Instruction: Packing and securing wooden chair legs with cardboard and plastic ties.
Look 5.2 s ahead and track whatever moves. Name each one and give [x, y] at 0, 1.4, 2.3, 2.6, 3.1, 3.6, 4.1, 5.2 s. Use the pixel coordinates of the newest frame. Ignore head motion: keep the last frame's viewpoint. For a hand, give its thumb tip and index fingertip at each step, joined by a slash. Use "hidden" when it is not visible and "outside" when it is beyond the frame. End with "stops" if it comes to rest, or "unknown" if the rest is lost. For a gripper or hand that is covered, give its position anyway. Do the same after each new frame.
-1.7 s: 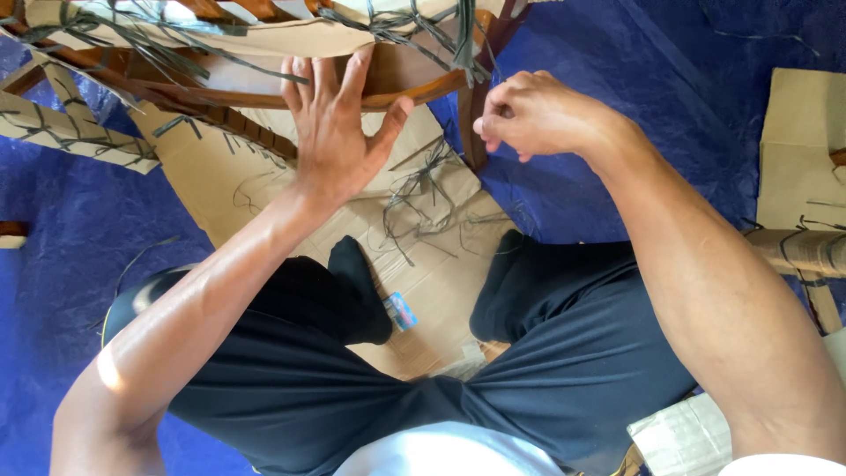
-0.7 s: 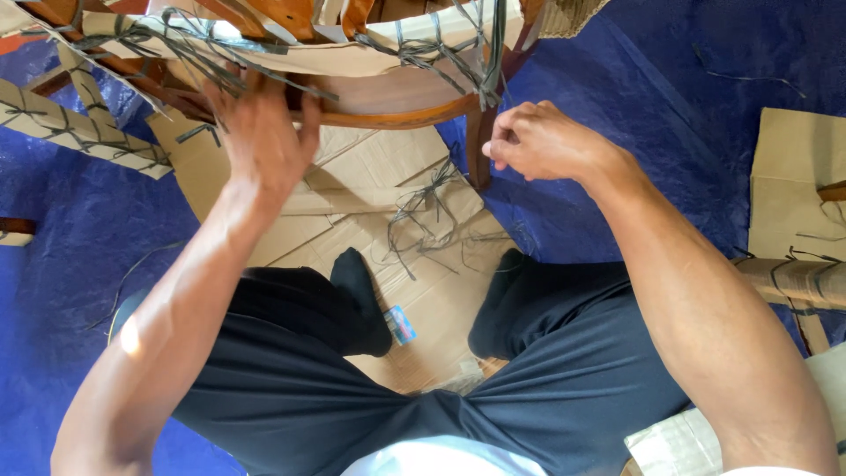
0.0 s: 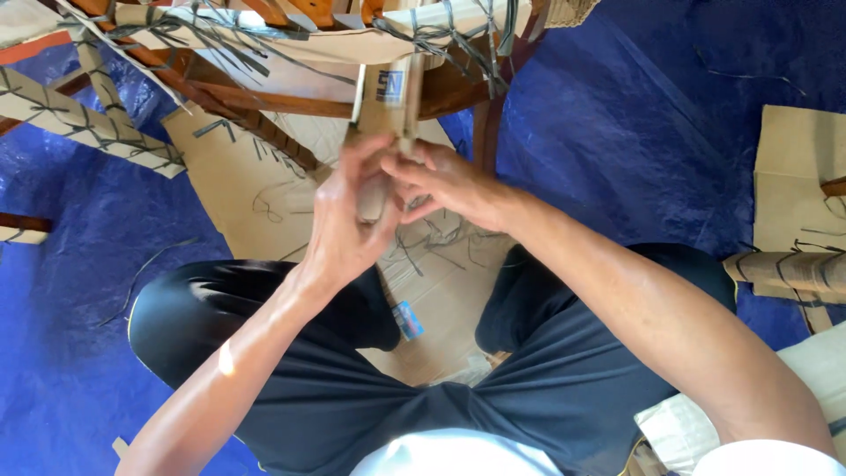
printed cardboard wrapping sheet: [387, 103] hidden [488, 131] [489, 132] [467, 142] [480, 138] [484, 140] [472, 145]
narrow rolled cardboard sleeve: [373, 196] [363, 236] [443, 219] stops
tangled bunch of dark plastic ties: [423, 241] [423, 241] [423, 241] [423, 241] [423, 241] [450, 248] [427, 274] [431, 277]
left hand: [382, 190]/[382, 144] [391, 258]/[395, 257] [468, 140]/[461, 120] [461, 135]/[453, 137] [443, 168]/[435, 157] [446, 274]/[451, 265] [412, 306]/[410, 309] [415, 267]/[407, 268]

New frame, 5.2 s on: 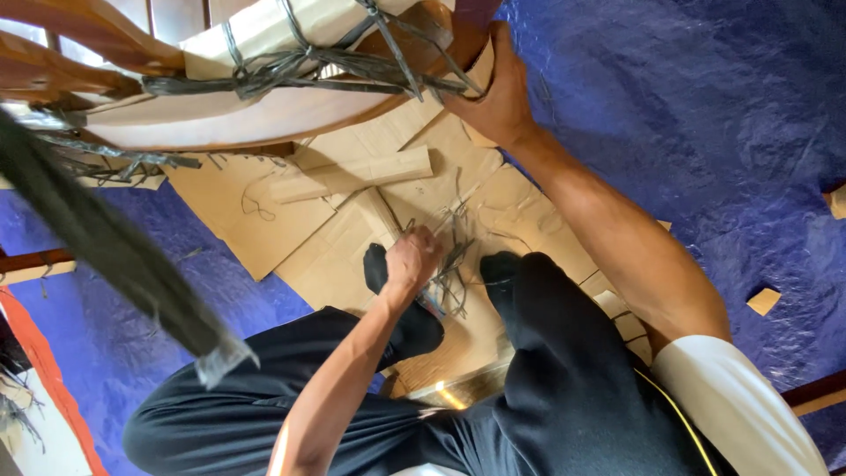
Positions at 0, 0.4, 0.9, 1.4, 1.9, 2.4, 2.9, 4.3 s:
printed cardboard wrapping sheet: [476, 86] [493, 105] [493, 105] [493, 105] [493, 105] [493, 105] [494, 101] [512, 81]
tangled bunch of dark plastic ties: [449, 258] [450, 258] [421, 212] [445, 211] [451, 230] [541, 226] stops
dark plastic tie: hidden hidden hidden [436, 159] [452, 128] [469, 96] [486, 62] [491, 114]
left hand: [439, 240]/[431, 240] [453, 246]/[453, 246] [406, 192]/[408, 193] [441, 210]/[436, 203] [442, 234]/[432, 213] [432, 91]/[429, 78] [385, 129]/[387, 126] [488, 153]/[488, 146]
right hand: [441, 89]/[485, 19] [476, 122]/[528, 67] [453, 184]/[451, 177] [448, 173]/[444, 175] [632, 31]/[626, 33] [491, 46]/[481, 36] [522, 50]/[516, 53] [496, 131]/[493, 109]

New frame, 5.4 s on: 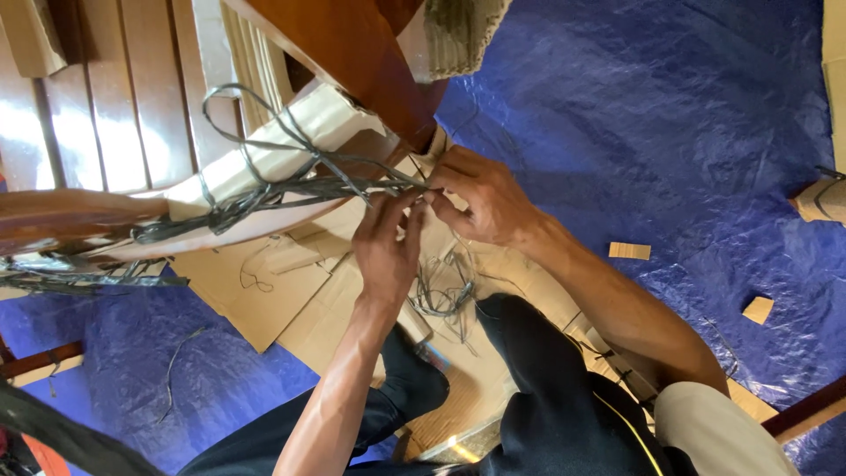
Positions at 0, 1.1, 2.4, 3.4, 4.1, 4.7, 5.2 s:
dark plastic tie: [423, 178] [427, 167] [422, 156] [423, 160] [420, 161] [424, 178] [424, 178]
left hand: [425, 207]/[414, 191] [410, 177]/[411, 184] [400, 169]/[405, 161] [415, 168]/[416, 172] [421, 176]/[419, 169] [444, 224]/[437, 213] [440, 367]/[437, 350]
right hand: [433, 196]/[434, 188] [438, 183]/[442, 184] [443, 162]/[448, 156] [433, 168]/[425, 171] [433, 158]/[429, 170] [566, 109]/[564, 111] [623, 65]/[642, 43]

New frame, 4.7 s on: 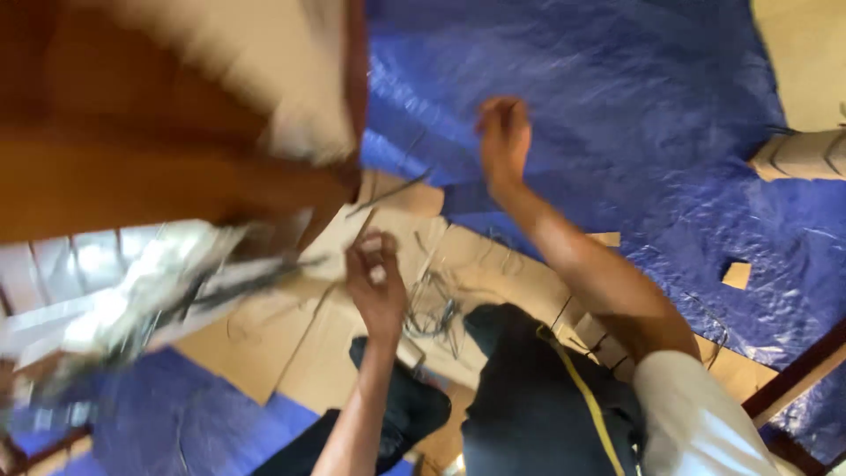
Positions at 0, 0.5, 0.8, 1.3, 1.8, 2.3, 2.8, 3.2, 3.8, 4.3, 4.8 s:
dark plastic tie: hidden hidden hidden [469, 131] [360, 175] [367, 221] [360, 228] [370, 226] [376, 226] [374, 204] [359, 215]
left hand: [388, 249]/[379, 239] [432, 376]/[427, 359] [396, 386]/[391, 371] [358, 285]/[353, 270] [343, 216]/[339, 209] [338, 262]/[334, 246] [369, 266]/[364, 252] [367, 256]/[365, 248] [362, 230]/[371, 233] [320, 232]/[325, 230] [323, 227]/[326, 219]
right hand: [491, 106]/[490, 107] [553, 40]/[568, 14] [547, 46]/[556, 22] [434, 169]/[433, 164] [364, 178]/[357, 171] [387, 231]/[380, 227] [362, 236]/[355, 229] [375, 243]/[359, 235] [371, 242]/[366, 233] [405, 182]/[400, 190] [371, 237]/[375, 225]

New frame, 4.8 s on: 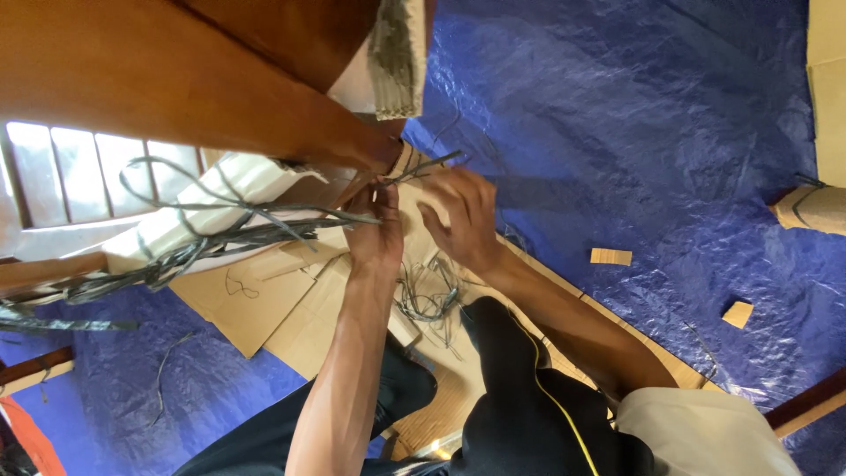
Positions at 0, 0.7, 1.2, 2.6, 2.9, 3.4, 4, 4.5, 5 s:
tangled bunch of dark plastic ties: [428, 291] [428, 291] [428, 291] [428, 291] [428, 291] [426, 281] [429, 284] [444, 267] [494, 143]
dark plastic tie: [397, 181] [405, 179] [409, 184] [398, 185] [397, 177] [417, 181] stops
dark plastic tie: hidden hidden hidden hidden hidden hidden [427, 223] [431, 218] [447, 161]
left hand: [361, 184]/[365, 176] [400, 182]/[391, 179] [399, 181]/[402, 185] [387, 190]/[381, 188] [375, 188]/[370, 187] [414, 284]/[410, 279] [420, 268]/[413, 252] [414, 208]/[409, 187] [386, 177]/[379, 179]
right hand: [420, 200]/[429, 186] [418, 187]/[419, 186] [408, 203]/[403, 205] [423, 164]/[421, 163] [441, 155]/[438, 157] [453, 206]/[457, 208] [425, 234]/[429, 234] [440, 211]/[436, 214] [431, 145]/[421, 134]

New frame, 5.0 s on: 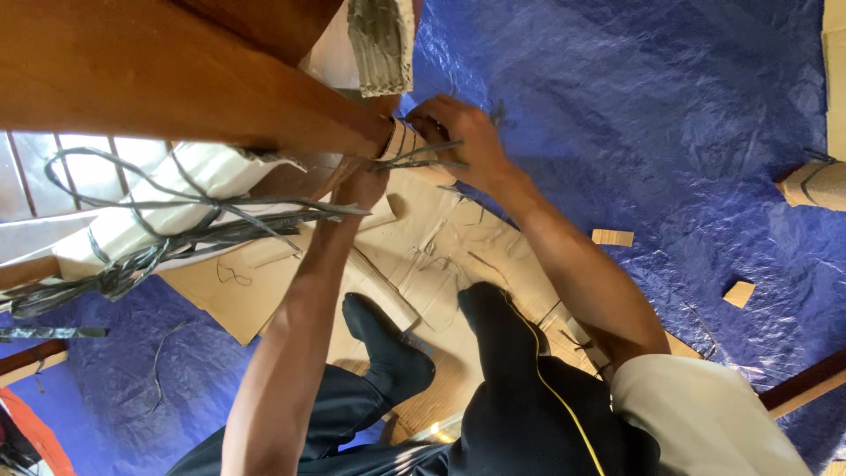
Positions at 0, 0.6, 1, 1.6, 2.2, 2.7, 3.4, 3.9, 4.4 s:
tangled bunch of dark plastic ties: [492, 126] [541, 111] [557, 122] stops
dark plastic tie: [444, 144] [473, 33] [409, 115] [420, 129] [393, 131] [431, 175] [408, 198] [408, 188] [418, 195]
left hand: [383, 161]/[376, 163] [366, 166]/[364, 153] [372, 163]/[369, 150] [357, 198]/[352, 185] [376, 166]/[367, 154] [382, 179]/[391, 183] [411, 185]/[423, 201] [420, 213]/[432, 214] [389, 188]/[399, 172]
right hand: [425, 127]/[415, 115] [497, 41]/[479, 40] [419, 110]/[418, 116] [454, 109]/[446, 74] [405, 135]/[402, 127] [439, 195]/[442, 197] [435, 193]/[420, 177] [420, 190]/[416, 176] [424, 197]/[414, 184]

